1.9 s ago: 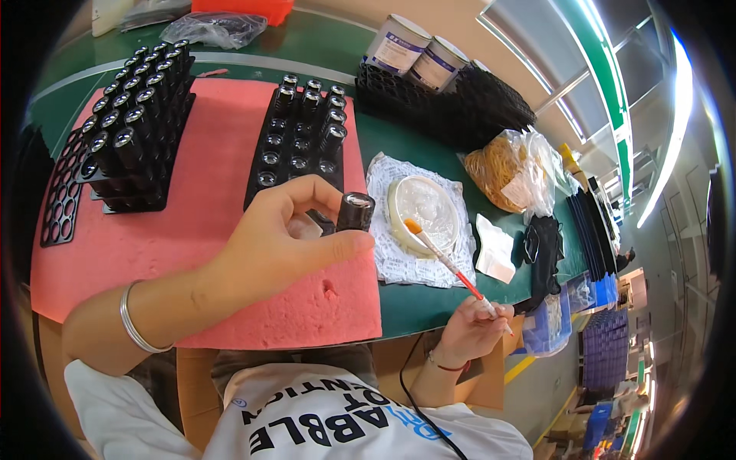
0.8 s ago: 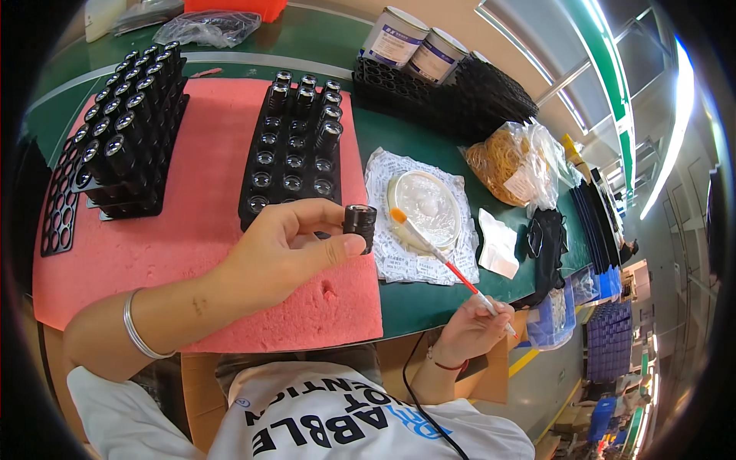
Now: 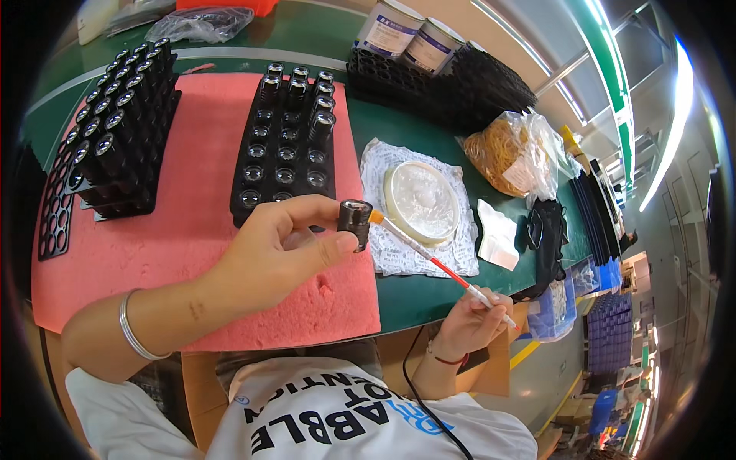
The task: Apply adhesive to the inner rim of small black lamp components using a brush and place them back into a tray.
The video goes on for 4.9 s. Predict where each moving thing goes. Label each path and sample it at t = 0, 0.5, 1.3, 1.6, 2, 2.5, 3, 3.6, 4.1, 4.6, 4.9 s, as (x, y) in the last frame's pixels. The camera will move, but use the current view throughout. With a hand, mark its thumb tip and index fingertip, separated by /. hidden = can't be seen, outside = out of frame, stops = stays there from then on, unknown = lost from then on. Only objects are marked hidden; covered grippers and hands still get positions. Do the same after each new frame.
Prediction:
red and white paintbrush: (442, 267) (450, 277) (444, 273) (458, 269) (463, 257) (461, 250) (460, 253) (459, 258) (455, 263) (459, 263) (461, 261)
black cylindrical lamp component: (353, 223) (354, 222) (357, 228) (366, 241) (187, 166) (72, 162) (75, 165) (75, 165) hidden hidden hidden
black perforated plastic tray: (57, 201) (57, 201) (57, 201) (57, 201) (57, 201) (57, 201) (60, 196) (46, 98) (112, 98) stops
left hand: (351, 243)/(355, 225) (357, 247)/(352, 226) (356, 252)/(357, 233) (347, 263)/(360, 238) (160, 210)/(126, 147) (73, 176)/(64, 178) (63, 179)/(46, 192) unknown
right hand: (504, 312)/(497, 303) (513, 316)/(501, 314) (508, 314)/(495, 308) (513, 316)/(497, 314) (510, 320)/(496, 303) (507, 318)/(498, 297) (507, 316)/(497, 297) (502, 318)/(493, 301) (503, 328)/(492, 304) (505, 326)/(494, 308) (508, 324)/(496, 306)

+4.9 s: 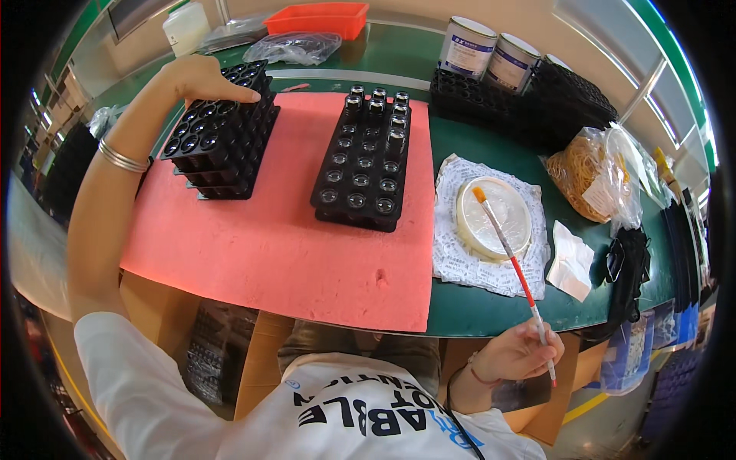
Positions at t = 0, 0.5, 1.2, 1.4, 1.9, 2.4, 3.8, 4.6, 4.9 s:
red and white paintbrush: (522, 279) (520, 280) (540, 281) (529, 287) (530, 284) (544, 271) (492, 286) (506, 287) (491, 302)
black cylindrical lamp component: (353, 108) (353, 108) (386, 218) (379, 278) (384, 283) (392, 265) (389, 230) stops
left hand: (251, 98)/(199, 97) (342, 119)/(315, 92) (378, 218)/(381, 194) (366, 280)/(375, 262) (365, 282)/(378, 263) (376, 280)/(389, 250) (378, 244)/(389, 233) (379, 252)/(394, 236) (382, 256)/(391, 238)
right hand: (556, 354)/(548, 332) (550, 354)/(546, 331) (559, 328)/(558, 311) (552, 335)/(549, 317) (550, 336)/(549, 322) (590, 329)/(574, 313) (550, 335)/(546, 328) (557, 344)/(551, 338) (555, 346)/(549, 337)

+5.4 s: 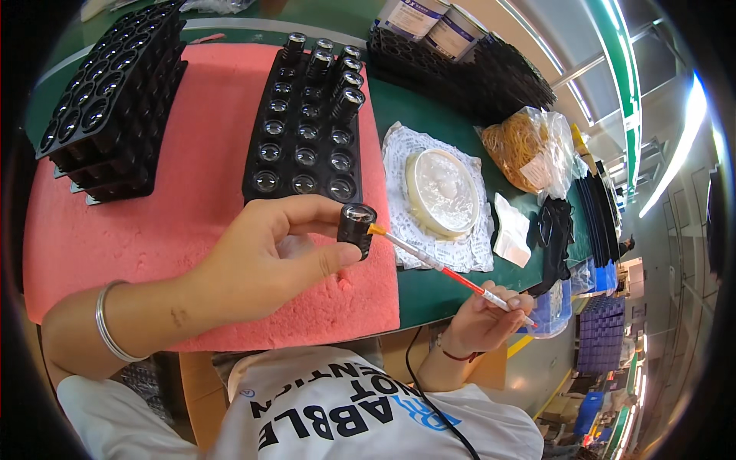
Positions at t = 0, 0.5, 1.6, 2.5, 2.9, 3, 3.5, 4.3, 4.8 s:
red and white paintbrush: (451, 274) (464, 264) (466, 260) (483, 251) (493, 261) (493, 262) (489, 247) (460, 278) (473, 287)
black cylindrical lamp component: (355, 229) (369, 251) outside stops
black cylindrical lamp component: (293, 48) (293, 48) (293, 48) (284, 42) (364, 281) (359, 289) (370, 256) (371, 235) (373, 235)
left hand: (354, 258)/(358, 230) (350, 288)/(354, 235) (169, 0)/(147, 7) (286, 44)/(272, 29) (349, 280)/(375, 252) (346, 300)/(371, 267) (370, 284)/(360, 254) (375, 262)/(362, 242) (379, 266)/(363, 243)
right hand: (527, 315)/(514, 308) (526, 316)/(517, 310) (525, 315)/(511, 301) (521, 317)/(516, 297) (524, 308)/(514, 292) (523, 307)/(512, 291) (540, 305)/(528, 296) (534, 315)/(521, 311) (533, 322)/(527, 313)

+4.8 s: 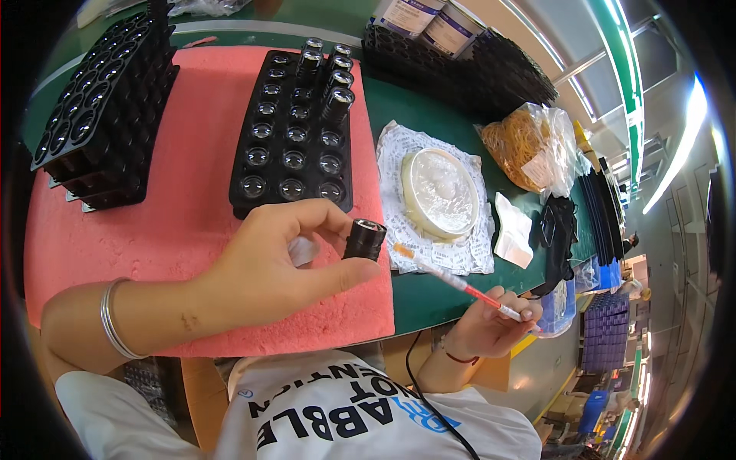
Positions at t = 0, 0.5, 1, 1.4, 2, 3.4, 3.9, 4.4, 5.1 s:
red and white paintbrush: (471, 291) (503, 247) (488, 262) (487, 273) (462, 283) (459, 285) (465, 284) (479, 277) (479, 266)
black cylindrical lamp component: (363, 242) (358, 246) (358, 248) (364, 240) (361, 242) (366, 246) (367, 246) (366, 179) (139, 10)
left hand: (369, 274)/(353, 250) (364, 278)/(352, 252) (362, 279)/(353, 253) (367, 271)/(352, 253) (364, 271)/(353, 251) (366, 279)/(357, 251) (357, 272)/(366, 245) (343, 237)/(349, 103) (134, 15)/(133, 18)
right hand: (534, 327)/(527, 318) (541, 315)/(535, 302) (533, 310)/(516, 294) (540, 319)/(534, 310) (536, 318)/(522, 312) (537, 325)/(523, 315) (537, 322)/(523, 315) (533, 323)/(517, 317) (538, 313)/(514, 312)

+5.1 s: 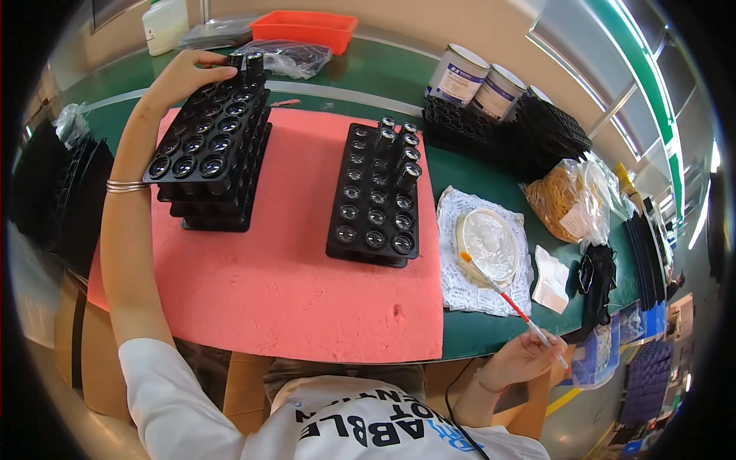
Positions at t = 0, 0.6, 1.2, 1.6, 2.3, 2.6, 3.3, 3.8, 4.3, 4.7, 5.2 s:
red and white paintbrush: (516, 308) (514, 309) (509, 304) (522, 301) (572, 258) (571, 259) (561, 244) (564, 244) (559, 258) (556, 260) (547, 246)
black cylindrical lamp component: (408, 177) (408, 177) (408, 177) (429, 209) (401, 306) (401, 304) (402, 306) (401, 307) (401, 317) (406, 315) (409, 312)
left hand: (232, 71)/(227, 71) (193, 21)/(187, 24) (406, 187)/(388, 165) (419, 224)/(421, 202) (391, 313)/(402, 294) (394, 314)/(402, 292) (393, 319)/(401, 294) (391, 321)/(403, 295) (383, 324)/(408, 299) (384, 320)/(411, 297) (387, 319)/(413, 296)
right hand: (565, 348)/(545, 348) (559, 349)/(546, 347) (557, 355)/(547, 341) (564, 356)/(554, 338) (598, 269)/(582, 259) (602, 275)/(584, 262) (596, 257)/(578, 248) (594, 261)/(580, 250) (609, 295)/(589, 269) (594, 282)/(576, 266) (606, 229)/(589, 236)

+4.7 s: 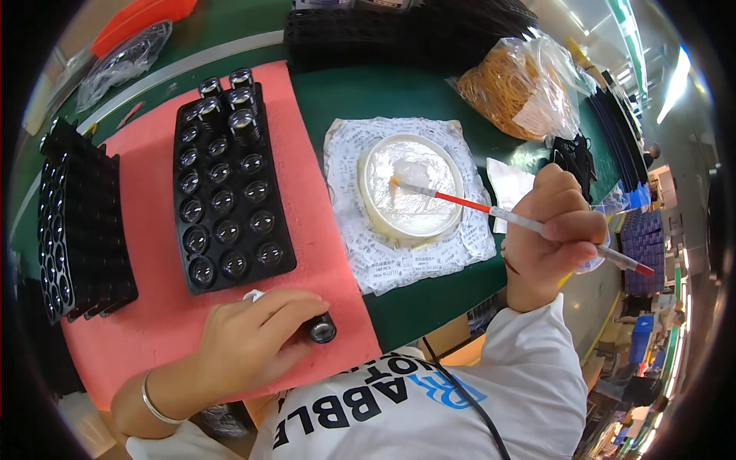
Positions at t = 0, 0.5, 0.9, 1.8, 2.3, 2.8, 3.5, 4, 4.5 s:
red and white paintbrush: (517, 220) (502, 177) (484, 128) (424, 190) (420, 187) (430, 177) (426, 185) (454, 160) (483, 122)
black cylindrical lamp component: (320, 328) (321, 324) (296, 316) (224, 260) (225, 264) (233, 262) (218, 260) (190, 297) hidden
left hand: (302, 335)/(316, 307) (303, 334)/(317, 307) (298, 337)/(293, 292) (248, 294)/(240, 256) (255, 301)/(237, 263) (252, 297)/(244, 254) (253, 296)/(234, 259) (213, 329)/(207, 267) (27, 166)/(28, 171)
right hand: (584, 267)/(553, 225) (594, 149)/(567, 159) (563, 109)/(549, 120) (561, 181)/(534, 167) (551, 175)/(525, 166) (550, 161)/(525, 157) (557, 179)/(531, 172) (578, 165)/(553, 158) (591, 150)/(573, 141)

